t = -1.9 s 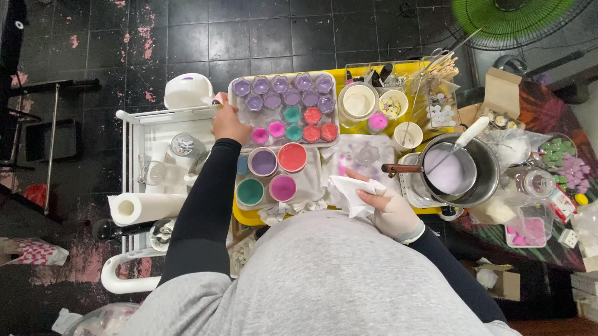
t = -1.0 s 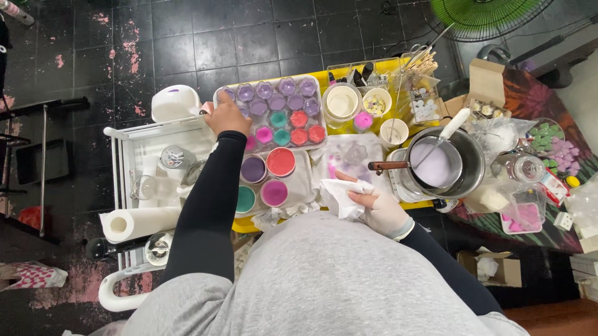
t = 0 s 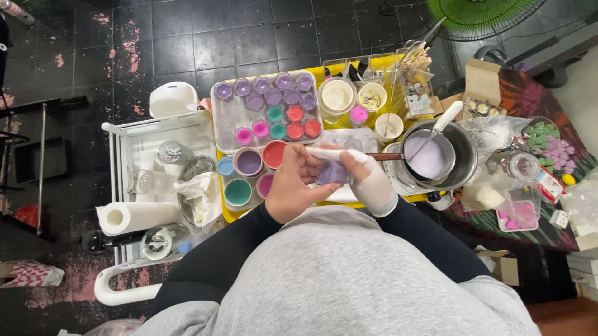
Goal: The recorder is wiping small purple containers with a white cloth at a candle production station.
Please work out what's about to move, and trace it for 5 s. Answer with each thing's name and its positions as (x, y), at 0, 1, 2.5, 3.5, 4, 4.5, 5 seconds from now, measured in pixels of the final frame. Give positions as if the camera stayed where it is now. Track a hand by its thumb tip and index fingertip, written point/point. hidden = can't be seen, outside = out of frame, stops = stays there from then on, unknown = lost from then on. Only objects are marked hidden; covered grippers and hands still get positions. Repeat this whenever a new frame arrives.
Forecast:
white wiping cloth: (329, 155) (330, 164) (326, 179) (339, 183) (344, 174) (324, 138) (305, 167)
small purple candle jar: (332, 174) (328, 187) (324, 189) (333, 197) (318, 179) (311, 159) (317, 170)
left hand: (335, 189)/(310, 157) (330, 197)/(311, 163) (324, 198)/(306, 155) (352, 211)/(339, 170) (339, 193)/(305, 136) (283, 134)/(282, 114) (287, 144)/(295, 132)
right hand: (346, 152)/(321, 147) (340, 194)/(332, 175) (328, 205)/(315, 168) (350, 168)/(318, 171) (335, 177)/(323, 178) (334, 156)/(319, 137) (314, 192)/(293, 187)

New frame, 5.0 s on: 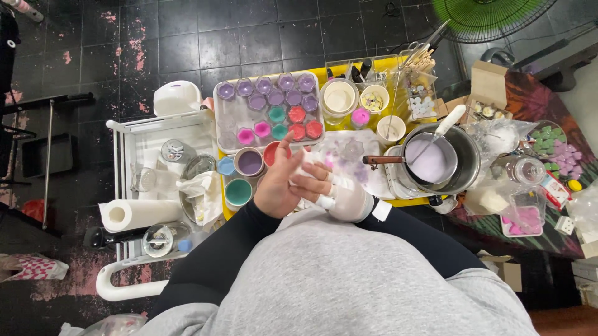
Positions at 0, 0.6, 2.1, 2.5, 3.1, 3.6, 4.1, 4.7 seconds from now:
white wiping cloth: (306, 170) (322, 164) (333, 182) stops
small purple candle jar: (318, 174) (324, 187) (238, 109) (231, 113) (234, 109) (236, 113) (245, 114) (245, 114)
left hand: (288, 147)/(297, 135) (337, 198)/(335, 162) (244, 118)/(223, 75) (237, 120)/(208, 79) (242, 115)/(207, 75) (247, 122)/(219, 78) (226, 123)/(226, 114) (225, 117)/(216, 118)
right hand: (315, 195)/(293, 190) (334, 165)/(314, 155) (340, 179)/(331, 162) stops

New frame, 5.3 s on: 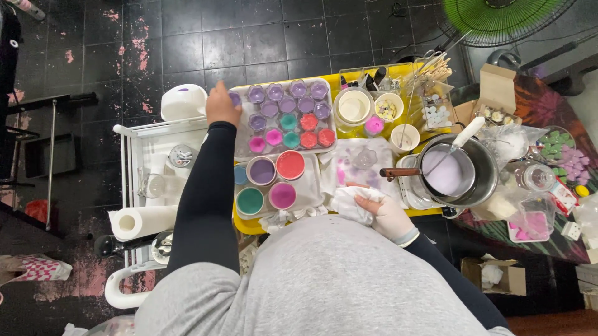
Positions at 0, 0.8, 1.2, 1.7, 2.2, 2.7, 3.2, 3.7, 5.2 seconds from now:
white wiping cloth: (351, 203) (355, 181) (363, 192) (391, 186) (385, 229) (389, 226) (427, 186) (350, 200) (350, 198)
small purple candle jar: (233, 99) (349, 194) (354, 195) (395, 228) (398, 238) (382, 240) (360, 203) hidden hidden
left hand: (240, 107)/(224, 84) (357, 203)/(333, 156) (359, 203)/(338, 155) (385, 243)/(371, 182) (402, 254)/(404, 205) (395, 267)/(381, 191) (364, 211)/(331, 153) (335, 178)/(363, 170) (321, 168)/(349, 159)
right hand: (358, 197)/(346, 185) (360, 197)/(352, 165) (367, 223)/(362, 197) (420, 176)/(381, 167) (409, 251)/(366, 203) (398, 217)/(357, 207) (420, 182)/(418, 169) (359, 222)/(339, 211) (354, 216)/(343, 201)

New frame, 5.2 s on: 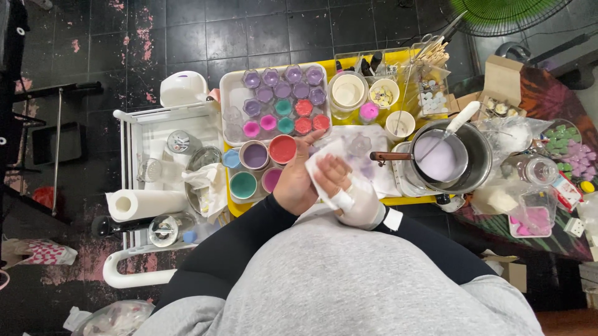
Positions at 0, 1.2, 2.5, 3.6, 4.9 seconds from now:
white wiping cloth: (325, 170) (325, 164) (346, 180) (347, 176) (348, 191)
small purple candle jar: hidden hidden (229, 96) hidden (251, 103)
small purple candle jar: (251, 79) (251, 79) (251, 79) (245, 82) (336, 186)
left hand: (296, 140)/(327, 133) (306, 142)/(330, 129) (237, 107)/(223, 77) (251, 91)/(246, 71) (345, 208)/(335, 137)
right hand: (330, 190)/(317, 172) (335, 188)/(320, 168) (347, 188)/(336, 172) (351, 184)/(341, 168) (347, 206)/(342, 182)

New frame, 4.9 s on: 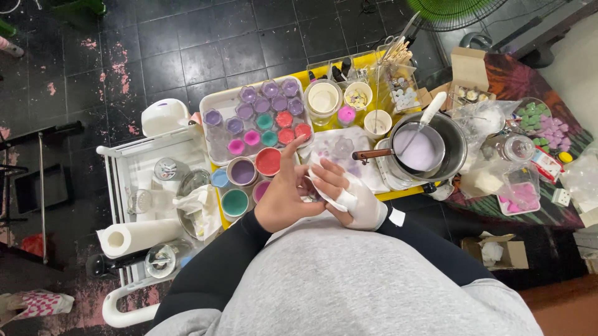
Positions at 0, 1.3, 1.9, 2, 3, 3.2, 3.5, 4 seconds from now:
white wiping cloth: (323, 188) (353, 188) (342, 177) (341, 178) (305, 172) (317, 184) (358, 151) (308, 178)
small purple candle jar: (310, 185) (328, 173) (322, 183) (321, 184) (302, 164) (299, 161) (304, 162) (298, 160)
left hand: (322, 204)/(302, 137) (337, 192)/(298, 124) (335, 207)/(330, 152) (333, 207)/(325, 151) (274, 147)/(298, 133) (274, 144)/(300, 133) (275, 143)/(311, 129) (280, 141)/(304, 136)
right hand: (325, 202)/(315, 180) (342, 188)/(345, 166) (334, 172)/(317, 159) (334, 170)/(316, 162) (308, 197)/(288, 184) (319, 206)/(306, 195) (366, 170)/(373, 149) (305, 198)/(291, 193)

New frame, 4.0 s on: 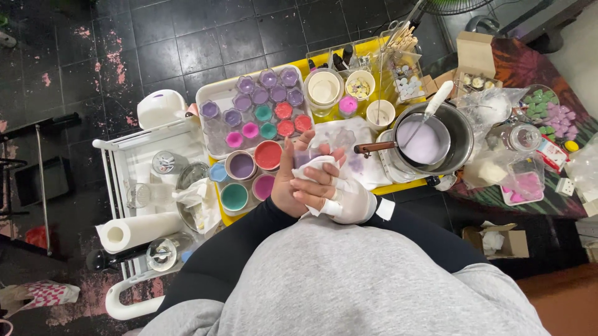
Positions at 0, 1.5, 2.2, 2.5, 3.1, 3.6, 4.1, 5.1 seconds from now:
white wiping cloth: (315, 177) (324, 149) (348, 131) (319, 147) (308, 174) (325, 159) stops
small purple candle jar: (305, 159) (311, 149) (310, 150) (306, 148) (296, 144) (226, 91) (218, 90) (221, 85)
left hand: (286, 140)/(310, 134) (292, 140)/(308, 116) (304, 144)/(307, 127) (297, 142)/(321, 133) (279, 142)/(300, 124) (240, 100)/(215, 65) (225, 95)/(197, 68) (253, 110)/(230, 93)
right hand: (312, 198)/(297, 192) (318, 170)/(311, 147) (351, 141)/(354, 120) (325, 173)/(308, 158) (326, 184)/(302, 174) (341, 169)/(333, 163) (339, 176)/(329, 166) (328, 183)/(330, 164)

